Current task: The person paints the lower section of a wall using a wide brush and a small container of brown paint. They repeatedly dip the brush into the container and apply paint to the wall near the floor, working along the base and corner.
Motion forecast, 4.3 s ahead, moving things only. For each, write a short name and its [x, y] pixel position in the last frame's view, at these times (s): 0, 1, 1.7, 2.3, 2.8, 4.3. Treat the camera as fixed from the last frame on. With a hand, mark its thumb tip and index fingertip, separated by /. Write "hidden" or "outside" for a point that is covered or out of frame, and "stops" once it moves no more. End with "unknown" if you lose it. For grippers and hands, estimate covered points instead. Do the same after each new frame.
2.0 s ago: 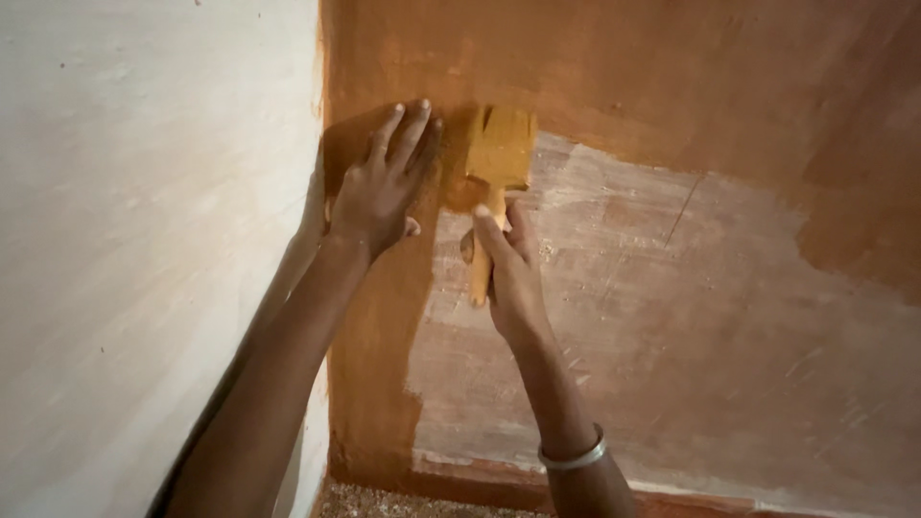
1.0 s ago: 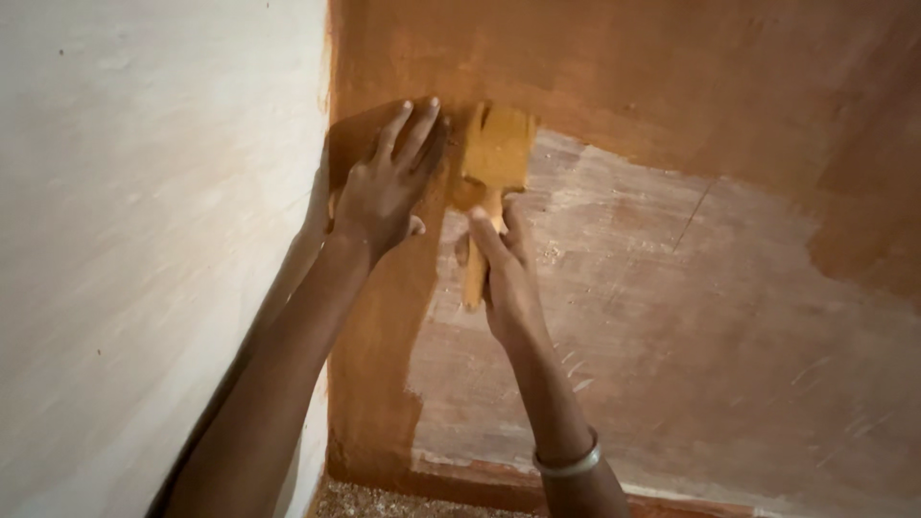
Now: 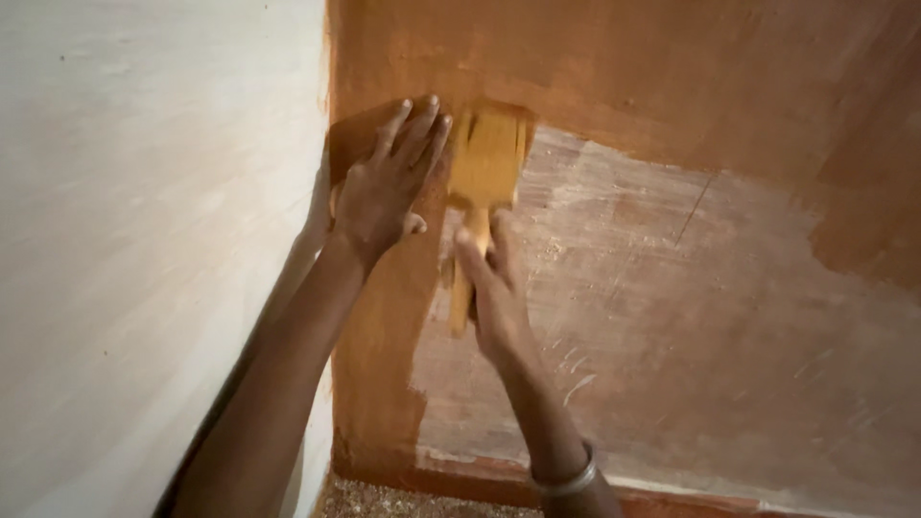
wide paintbrush: [481, 204] [479, 251] [483, 192] [478, 244] [490, 230] [466, 249]
left hand: [421, 233]/[443, 122] [421, 228]/[444, 121] [419, 222]/[444, 120] [400, 197]/[448, 117] [421, 228]/[445, 120] [408, 215]/[438, 114]
right hand: [469, 246]/[482, 222] [468, 281]/[471, 262] [465, 221]/[463, 204] [466, 264]/[464, 248] [478, 255]/[476, 241] [453, 271]/[453, 251]

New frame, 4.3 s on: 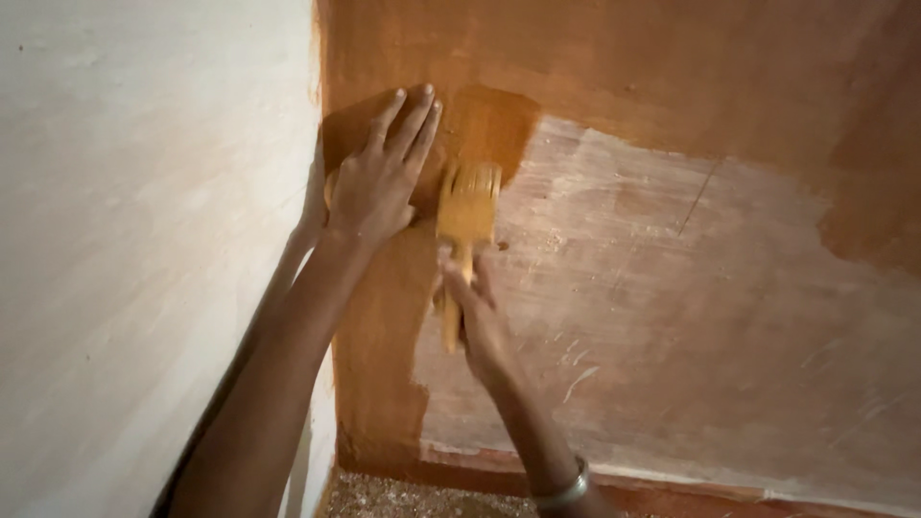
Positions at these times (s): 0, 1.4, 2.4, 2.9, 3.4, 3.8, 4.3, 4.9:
wide paintbrush: [463, 242] [486, 174] [502, 198] [509, 182] [497, 176] [488, 205] [481, 249] [486, 211]
left hand: [404, 208]/[433, 104] [418, 218]/[435, 109] [413, 218]/[433, 110] [414, 218]/[433, 111] [410, 207]/[434, 105] [417, 222]/[434, 109] stops
right hand: [451, 265]/[451, 244] [473, 213]/[482, 193] [491, 231]/[489, 214] [498, 215]/[498, 200] [485, 212]/[483, 199] [476, 248]/[490, 220] [468, 281]/[474, 254] [475, 252]/[472, 232]

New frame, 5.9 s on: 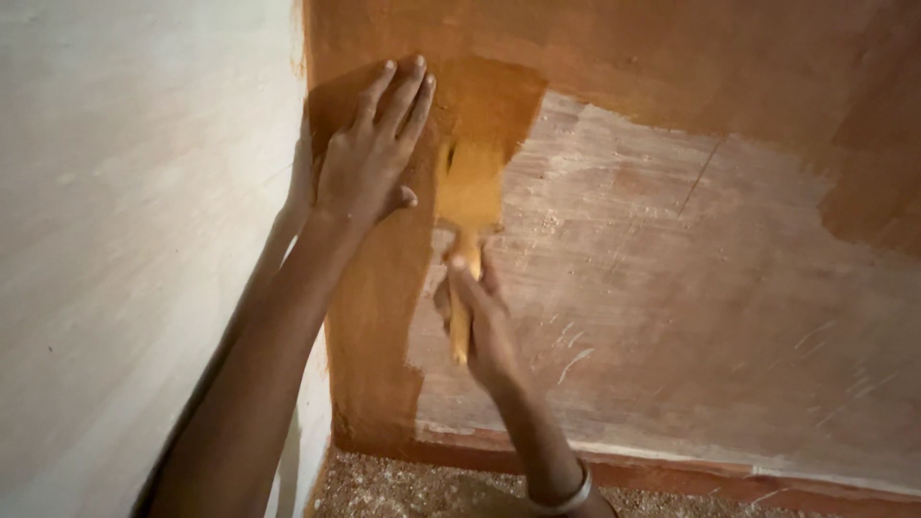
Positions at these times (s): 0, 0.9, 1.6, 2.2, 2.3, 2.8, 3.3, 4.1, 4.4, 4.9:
wide paintbrush: [468, 227] [447, 220] [444, 204] [436, 211] [434, 210] [433, 254] [430, 234] [409, 304] [443, 167] [423, 286]
left hand: [408, 205]/[422, 83] [416, 303]/[388, 245] [423, 231]/[437, 191] [446, 250]/[451, 209] [446, 250]/[453, 205] [435, 286]/[438, 249] [415, 265]/[443, 230] [395, 324]/[428, 291] [429, 194]/[466, 155] [409, 311]/[435, 275]
right hand: [459, 267]/[465, 237] [445, 247]/[424, 241] [451, 227]/[438, 229] [503, 172]/[515, 148] [503, 175]/[515, 151] [500, 176]/[512, 153] stops

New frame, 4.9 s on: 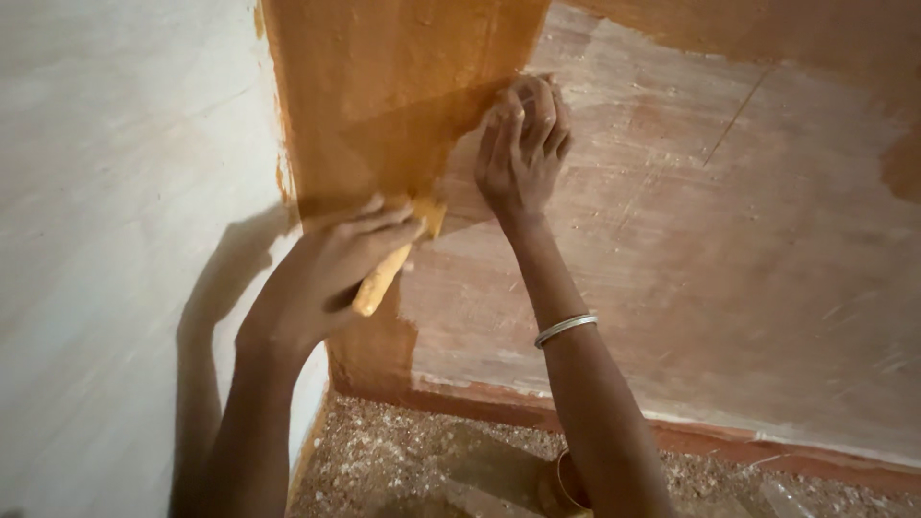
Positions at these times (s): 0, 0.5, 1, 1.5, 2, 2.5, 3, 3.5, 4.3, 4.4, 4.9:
wide paintbrush: [407, 237] [432, 79] [396, 264] [423, 145] [399, 227] [409, 195] [400, 190] [394, 255] [397, 210] [388, 255] [407, 99]
left hand: [392, 265]/[420, 226] [435, 138]/[447, 74] [382, 278]/[412, 244] [423, 187]/[437, 145] [403, 245]/[420, 208] [412, 230]/[429, 194] [401, 220]/[415, 179] [373, 287]/[410, 251] [398, 245]/[412, 208] [377, 278]/[403, 252] [414, 152]/[422, 96]

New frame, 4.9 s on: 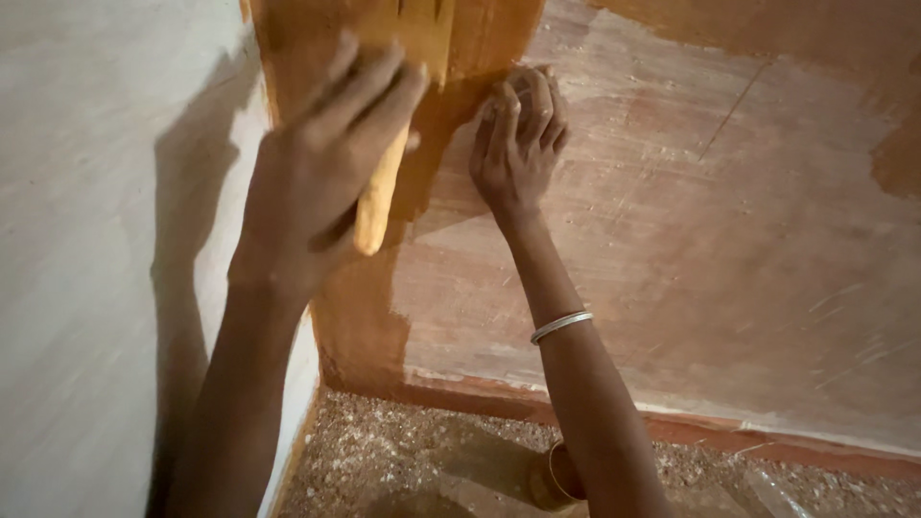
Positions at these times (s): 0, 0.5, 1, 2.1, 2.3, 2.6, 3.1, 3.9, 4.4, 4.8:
wide paintbrush: [403, 89] [378, 243] [409, 97] [377, 183] [375, 259] [361, 265] [375, 228] [382, 239] [367, 286] [372, 215]
left hand: [410, 144]/[418, 86] [369, 259]/[398, 230] [408, 153]/[416, 99] [379, 217]/[395, 184] [366, 287]/[391, 249] [332, 297]/[365, 263] [383, 251]/[397, 228] [375, 268]/[401, 245] [353, 306]/[388, 277] [371, 234]/[390, 216]
right hand: [498, 107]/[506, 82] [498, 106]/[508, 82] [498, 106]/[509, 81] [480, 156]/[489, 123] [474, 161]/[486, 127] [476, 161]/[486, 128] [477, 164]/[487, 133] stops

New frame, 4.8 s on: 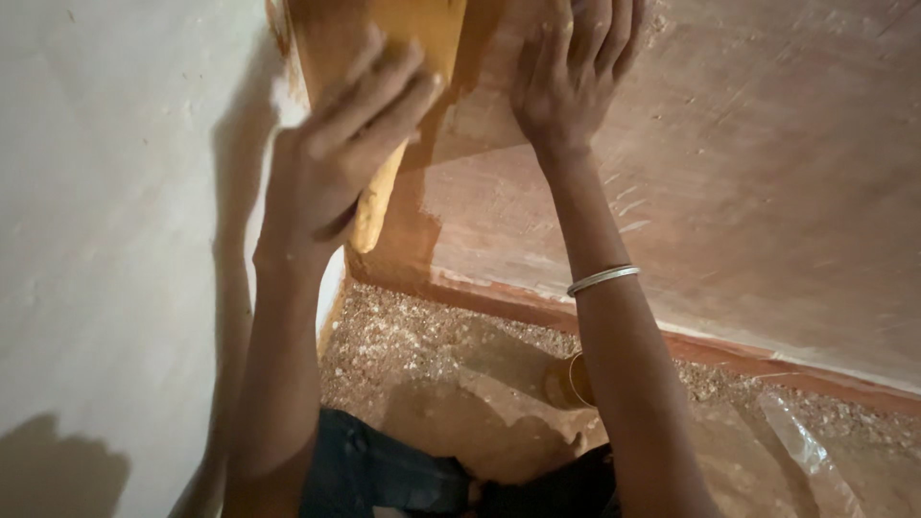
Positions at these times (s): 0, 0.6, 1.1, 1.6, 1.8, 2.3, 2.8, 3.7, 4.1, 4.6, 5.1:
wide paintbrush: [407, 89] [397, 124] [390, 200] [421, 83] [417, 119] [390, 138] [399, 132] [416, 65] [392, 189] [416, 88] [407, 126]
left hand: [404, 116]/[430, 93] [385, 128]/[420, 109] [378, 220]/[413, 194] [391, 93]/[442, 78] [393, 141]/[440, 123] [353, 143]/[413, 118] [398, 153]/[424, 135] [398, 88]/[456, 59] [358, 198]/[421, 166] [416, 106]/[448, 75] [390, 137]/[441, 108]

